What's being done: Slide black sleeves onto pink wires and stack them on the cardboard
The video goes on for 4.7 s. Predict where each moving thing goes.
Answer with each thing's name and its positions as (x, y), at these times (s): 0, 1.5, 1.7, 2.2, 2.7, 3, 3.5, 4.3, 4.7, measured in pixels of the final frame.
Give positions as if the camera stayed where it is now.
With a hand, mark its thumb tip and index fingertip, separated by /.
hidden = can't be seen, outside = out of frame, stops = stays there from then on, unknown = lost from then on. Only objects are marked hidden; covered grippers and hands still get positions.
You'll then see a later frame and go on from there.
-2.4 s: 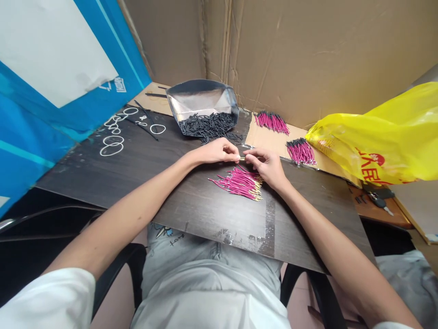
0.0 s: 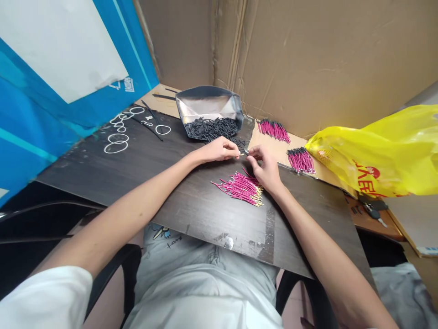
bunch of pink wires with black sleeves: (243, 154) (242, 157) (242, 157) (242, 157) (242, 157) (242, 157) (242, 161) (231, 141) (243, 156)
left hand: (243, 156)/(238, 162) (241, 159)/(237, 164) (241, 159)/(237, 164) (242, 159)/(238, 164) (242, 160)/(238, 164) (241, 159)/(237, 164) (242, 164)/(237, 167) (233, 139)/(230, 145) (244, 159)/(240, 164)
right hand: (249, 158)/(249, 155) (250, 159)/(247, 157) (250, 159)/(247, 158) (250, 160)/(246, 159) (251, 160)/(247, 159) (250, 160)/(247, 159) (246, 160)/(248, 157) (215, 167)/(205, 165) (257, 167)/(256, 167)

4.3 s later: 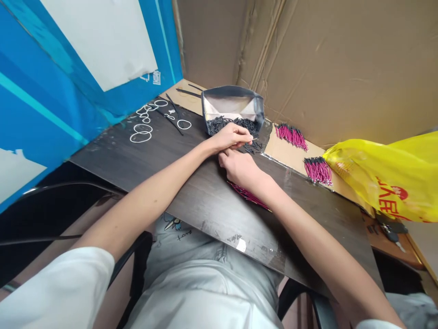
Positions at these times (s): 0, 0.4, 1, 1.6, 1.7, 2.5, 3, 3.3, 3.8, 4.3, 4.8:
bunch of pink wires with black sleeves: (250, 142) (261, 158) (264, 165) (264, 165) (264, 165) (267, 165) stops
left hand: (253, 141)/(249, 146) (262, 161)/(257, 166) (265, 167)/(259, 171) (265, 168)/(258, 172) (265, 168)/(257, 172) (267, 167)/(261, 170) stops
right hand: (231, 166)/(221, 163) (275, 171)/(273, 171) (274, 168)/(272, 168) (273, 170)/(271, 169) (274, 170)/(271, 169) (273, 169)/(270, 168) (273, 169)/(268, 167) (274, 169)/(268, 167) (276, 169)/(267, 167) (276, 168)/(268, 165) (277, 167)/(269, 164)

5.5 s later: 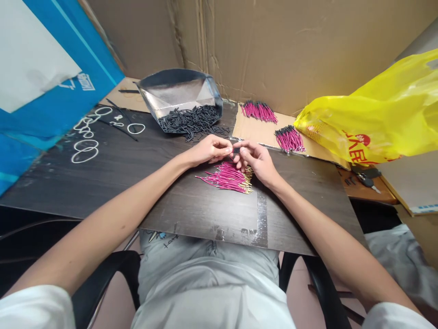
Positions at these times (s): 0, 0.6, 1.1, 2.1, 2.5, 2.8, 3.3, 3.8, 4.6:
bunch of pink wires with black sleeves: (233, 151) (238, 139) (234, 142) (233, 143) (234, 143) (235, 141) (233, 144) (236, 137) (268, 112)
left hand: (236, 153)/(231, 160) (241, 140)/(239, 148) (241, 141)/(239, 147) (236, 140)/(238, 144) (238, 143)/(238, 147) (239, 141)/(238, 146) (238, 140)/(236, 147) (238, 138)/(241, 140) (219, 137)/(228, 135)
right hand: (239, 149)/(234, 149) (232, 149)/(233, 152) (231, 147)/(234, 157) (235, 151)/(233, 151) (239, 152)/(235, 153) (235, 148)/(237, 157) (237, 150)/(234, 152) (240, 145)/(239, 151) (268, 110)/(269, 111)

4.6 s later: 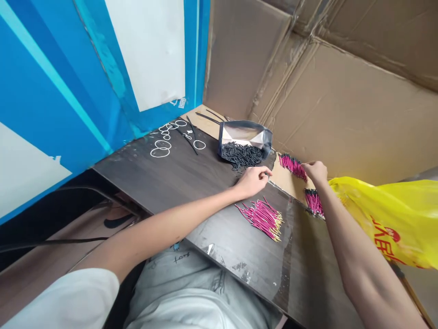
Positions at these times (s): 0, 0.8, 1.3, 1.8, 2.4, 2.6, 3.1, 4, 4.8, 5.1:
pink wire: hidden hidden hidden hidden hidden hidden hidden (270, 199) (276, 196) (279, 197)
left hand: (266, 177)/(273, 177) (257, 177)/(260, 176) (255, 174)/(253, 176) (265, 178)/(263, 179) (267, 183)/(269, 186) (259, 183)/(264, 189) (267, 192)/(270, 200) (266, 194)/(261, 195) (271, 192)/(268, 195) (275, 195)/(274, 197)
right hand: (304, 167)/(304, 168) (295, 201)/(291, 200) (281, 209)/(277, 207) (282, 205)/(278, 205) (284, 205)/(280, 204) (285, 205)/(280, 203) (281, 204)/(272, 198) (292, 208)/(289, 206) (285, 202)/(283, 204) (287, 202)/(285, 204)

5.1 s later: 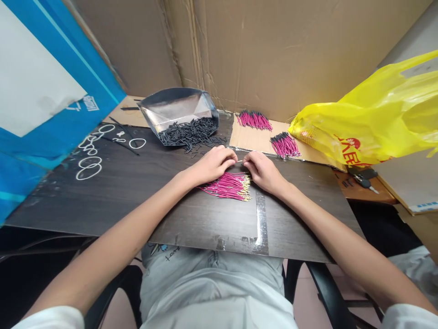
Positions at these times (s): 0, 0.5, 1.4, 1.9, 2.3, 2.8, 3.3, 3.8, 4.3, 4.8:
pink wire: (238, 162) (226, 152) (232, 161) stops
left hand: (234, 162)/(235, 164) (224, 153)/(224, 157) (228, 162)/(228, 166) (230, 162)/(228, 166) stops
right hand: (247, 164)/(245, 167) (242, 162)/(237, 161) (243, 159)/(243, 162) (242, 160)/(241, 162) (242, 160)/(242, 162) (243, 159)/(242, 161) (242, 160)/(241, 162) (239, 161)/(239, 164) (245, 158)/(236, 154) (244, 160)/(237, 159)

